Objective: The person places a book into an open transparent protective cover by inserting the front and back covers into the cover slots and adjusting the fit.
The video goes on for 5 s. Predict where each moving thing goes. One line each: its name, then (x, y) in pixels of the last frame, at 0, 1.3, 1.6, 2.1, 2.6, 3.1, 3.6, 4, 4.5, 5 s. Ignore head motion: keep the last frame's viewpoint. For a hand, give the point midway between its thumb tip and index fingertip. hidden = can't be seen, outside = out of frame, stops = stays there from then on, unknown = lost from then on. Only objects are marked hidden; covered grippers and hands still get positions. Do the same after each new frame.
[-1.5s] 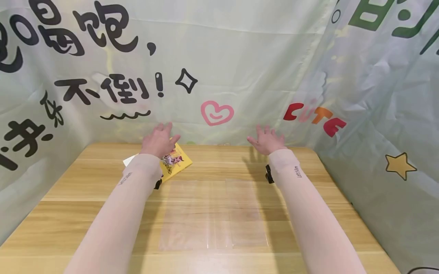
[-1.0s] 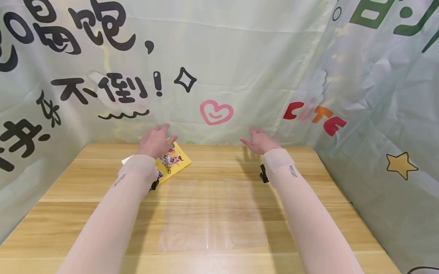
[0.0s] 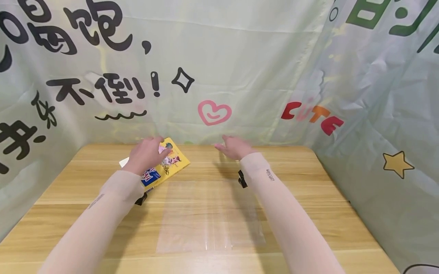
yellow illustrated book: (156, 164) (155, 163) (154, 165) (151, 166) (148, 166) (145, 165) (144, 167) (143, 168) (141, 168) (138, 169)
left hand: (170, 146) (151, 186) (148, 189) (141, 194) (134, 193) (128, 194) (124, 193) (120, 192) (115, 191) (108, 191)
right hand: (222, 141) (190, 157) (184, 164) (181, 175) (178, 177) (175, 178) (173, 180) (172, 182) (169, 186) (164, 191)

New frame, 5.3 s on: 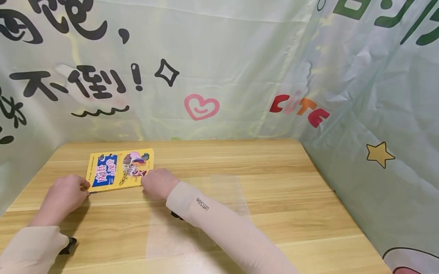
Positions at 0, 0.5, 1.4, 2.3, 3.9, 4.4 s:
yellow illustrated book: (120, 170) (120, 169) (117, 168) (114, 167) (112, 168) (111, 172)
left hand: (88, 192) (87, 192) (83, 189) (80, 188) (81, 182) (80, 184)
right hand: (149, 192) (154, 193) (151, 195) (144, 194) (140, 191) (151, 177)

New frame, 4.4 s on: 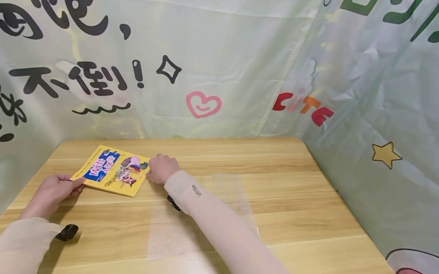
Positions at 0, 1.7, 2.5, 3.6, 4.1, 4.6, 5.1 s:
yellow illustrated book: (112, 170) (111, 169) (109, 159) (122, 161) (135, 163) (149, 168) (166, 174)
right hand: (152, 175) (150, 175) (145, 165) (162, 170) (172, 176) (186, 180) (203, 187)

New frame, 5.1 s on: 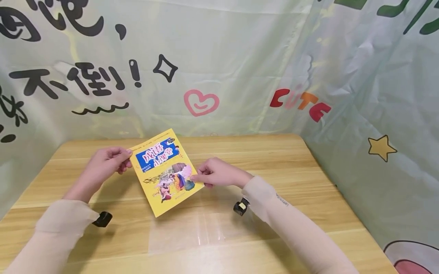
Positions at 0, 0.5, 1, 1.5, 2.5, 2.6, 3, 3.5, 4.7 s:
yellow illustrated book: (165, 171) (180, 176) (191, 181) (201, 185) (223, 194) (224, 193) (227, 195) (228, 201) (228, 204)
left hand: (135, 155) (151, 158) (163, 162) (174, 165) (197, 172) (199, 173) (203, 174) (204, 178) (204, 180)
right hand: (201, 184) (215, 190) (225, 196) (234, 203) (258, 214) (260, 214) (262, 217) (260, 221) (259, 224)

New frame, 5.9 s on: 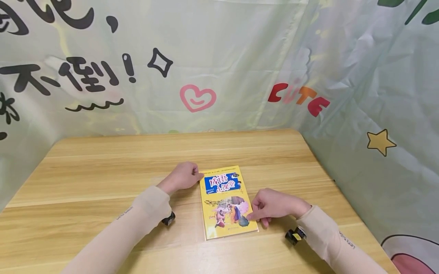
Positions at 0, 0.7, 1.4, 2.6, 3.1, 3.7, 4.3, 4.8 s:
yellow illustrated book: (227, 201) (227, 199) (226, 195) (226, 191) stops
left hand: (204, 178) (204, 177) (205, 172) (191, 179) (180, 188) (179, 190) (179, 189) (184, 187)
right hand: (258, 222) (257, 219) (256, 213) (250, 190) (249, 189) (249, 188) (247, 185) (245, 179)

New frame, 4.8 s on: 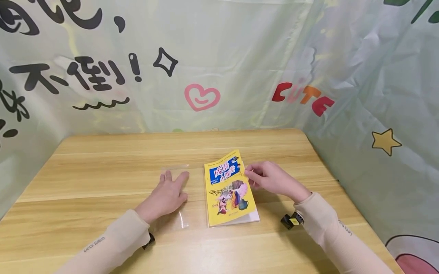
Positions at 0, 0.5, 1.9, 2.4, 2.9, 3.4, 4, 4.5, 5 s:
yellow illustrated book: (228, 189) (226, 190) (220, 191) (220, 192) (218, 193) (218, 193) (216, 193) (213, 193) (210, 193)
right hand: (249, 178) (239, 173) (200, 179) (199, 182) (199, 183) (199, 187) (193, 189) (189, 188) (198, 185)

